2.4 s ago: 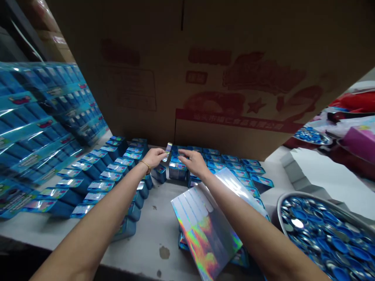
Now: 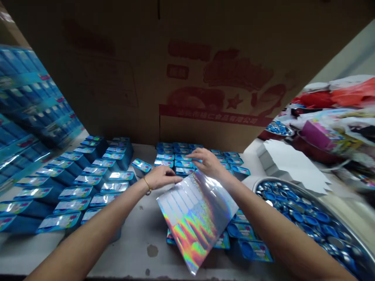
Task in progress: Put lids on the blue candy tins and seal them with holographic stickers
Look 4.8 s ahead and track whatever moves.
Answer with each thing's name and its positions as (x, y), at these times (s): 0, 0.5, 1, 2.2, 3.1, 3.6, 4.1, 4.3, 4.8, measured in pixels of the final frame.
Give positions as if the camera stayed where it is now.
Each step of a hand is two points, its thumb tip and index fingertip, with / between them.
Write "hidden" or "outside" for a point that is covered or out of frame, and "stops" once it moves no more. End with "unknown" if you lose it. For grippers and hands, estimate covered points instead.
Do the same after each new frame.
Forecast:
holographic sticker sheet: (197, 213) (199, 207) (198, 204) stops
holographic sticker strip: hidden hidden (186, 182) (160, 149) (163, 150) stops
left hand: (179, 175)/(174, 179) (181, 182)/(180, 185) (180, 181)/(180, 183) (155, 149)/(153, 144) (154, 149)/(155, 148) (156, 149)/(156, 150) unknown
right hand: (191, 160)/(184, 156) (196, 183)/(192, 182) (198, 183)/(191, 180) (167, 148)/(166, 148) (172, 150)/(169, 150) (173, 150)/(170, 150) (169, 151)/(170, 154) stops

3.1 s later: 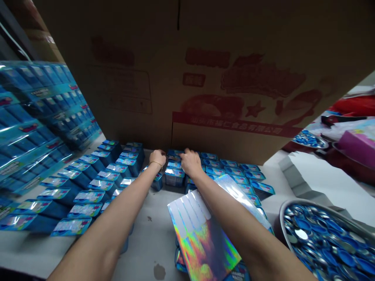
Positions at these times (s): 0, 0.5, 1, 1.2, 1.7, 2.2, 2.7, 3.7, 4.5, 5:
holographic sticker sheet: (208, 225) (208, 225) (208, 225) (208, 225) (208, 225) (208, 225) (208, 225) (208, 225) (208, 232) (212, 239)
right hand: (185, 158)/(181, 158) (185, 158)/(182, 158) (181, 159)/(181, 162) (180, 159)/(180, 161) (178, 159)/(181, 162) (180, 157)/(181, 159) (181, 159)/(182, 159) (183, 160)/(180, 160) (212, 191)/(206, 189) (213, 200)/(209, 193)

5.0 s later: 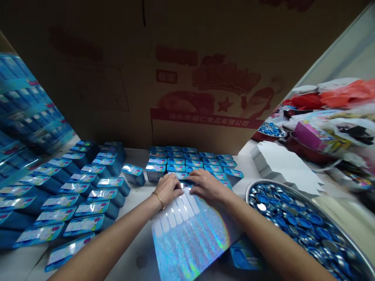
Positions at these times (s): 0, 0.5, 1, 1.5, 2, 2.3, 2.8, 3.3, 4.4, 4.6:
holographic sticker strip: (186, 182) (187, 189) (173, 166) (152, 152) (153, 148) (153, 149) (154, 150) hidden hidden hidden
row of blue candy tins: (157, 162) (157, 162) (157, 162) (157, 162) (157, 162) (157, 162) (157, 162) (156, 161) (130, 158) (127, 157)
blue candy tin: (134, 174) (134, 174) (134, 174) (134, 174) (134, 174) (134, 174) (134, 174) (134, 174) (125, 174) (125, 171)
left hand: (183, 191)/(181, 191) (182, 187)/(180, 190) (161, 165)/(166, 166) (147, 152)/(145, 148) (148, 147)/(146, 144) (149, 149)/(147, 146) (148, 151)/(149, 149) (164, 160)/(166, 153) (136, 169)/(140, 154) (136, 166)/(136, 149)
right hand: (189, 189)/(186, 184) (199, 195)/(194, 194) (179, 160)/(179, 163) (159, 150)/(158, 150) (160, 147)/(158, 147) (160, 148)/(159, 147) (160, 150)/(159, 150) (178, 146)/(171, 145) (127, 152)/(131, 150) (137, 158)/(138, 151)

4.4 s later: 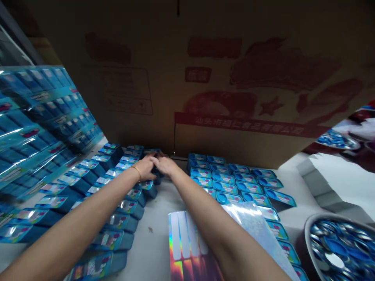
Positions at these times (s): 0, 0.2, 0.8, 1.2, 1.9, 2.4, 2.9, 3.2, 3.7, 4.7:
holographic sticker sheet: (214, 246) (214, 246) (218, 259) (217, 258) (223, 265) (222, 266) (222, 266) (222, 266) (222, 266) (231, 280)
holographic sticker strip: hidden hidden hidden hidden (232, 227) (222, 198) (195, 170) (196, 174) (195, 179) hidden
left hand: (157, 177)/(161, 160) (157, 174)/(157, 155) (222, 214)/(217, 212) (230, 226)/(222, 216) (226, 220)/(221, 216) (211, 195)/(216, 196) (192, 172)/(188, 165) (190, 173)/(186, 167) (192, 178)/(187, 172) (225, 217)/(219, 216)
right hand: (149, 158)/(153, 155) (160, 168)/(160, 158) (232, 219)/(225, 208) (236, 223)/(229, 213) (242, 230)/(234, 221) (242, 192)/(239, 194) (206, 170)/(204, 171) (205, 173)/(202, 174) (206, 180)/(205, 181) (251, 226)/(241, 217)

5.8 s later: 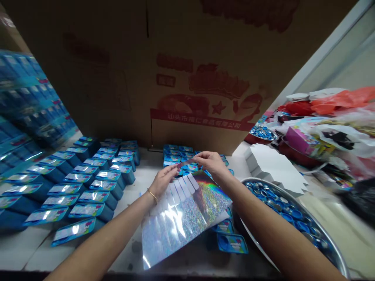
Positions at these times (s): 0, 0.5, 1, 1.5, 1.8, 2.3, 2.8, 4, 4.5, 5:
holographic sticker sheet: (182, 213) (182, 213) (182, 213) (147, 205) (151, 207) (155, 213) (156, 211) (158, 210) (151, 212) (153, 212)
holographic sticker strip: (186, 162) (169, 158) (169, 157) (170, 158) (170, 158) hidden hidden hidden hidden hidden
holographic sticker strip: hidden hidden hidden hidden hidden (166, 175) (172, 158) (168, 152) hidden hidden
left hand: (178, 169)/(181, 166) (162, 156)/(162, 156) (165, 156)/(164, 157) (157, 165)/(158, 166) (154, 174)/(155, 171) (163, 176)/(166, 172) (166, 170)/(168, 164) (161, 154)/(160, 152) (161, 181)/(159, 177) (162, 179)/(164, 175)
right hand: (194, 158)/(193, 161) (176, 157)/(175, 158) (177, 157)/(176, 157) (181, 160)/(178, 160) (181, 160)/(176, 160) (169, 174)/(166, 171) (179, 150)/(178, 152) (175, 152)/(174, 152) (171, 162)/(166, 159) (172, 179)/(169, 178)

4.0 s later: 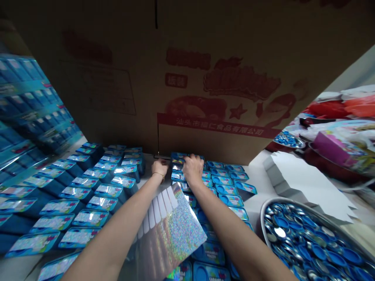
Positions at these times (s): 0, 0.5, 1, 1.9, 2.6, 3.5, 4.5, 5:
holographic sticker sheet: (165, 235) (157, 236) (159, 238) (160, 233) (160, 233) (160, 233) (160, 233) (163, 241)
holographic sticker strip: hidden hidden (177, 204) (174, 158) (175, 154) (178, 162) hidden hidden
left hand: (169, 163)/(168, 161) (169, 200)/(167, 194) (171, 198)/(173, 193) (170, 159)/(167, 155) (170, 154)/(168, 150) (174, 162)/(172, 169) (167, 166)/(168, 168) (174, 213)/(173, 209)
right hand: (185, 163)/(184, 161) (181, 176)/(175, 172) (183, 199)/(179, 197) (182, 155)/(182, 157) (182, 154)/(183, 154) (187, 172)/(180, 168) (195, 174)/(184, 167) (195, 213)/(190, 199)

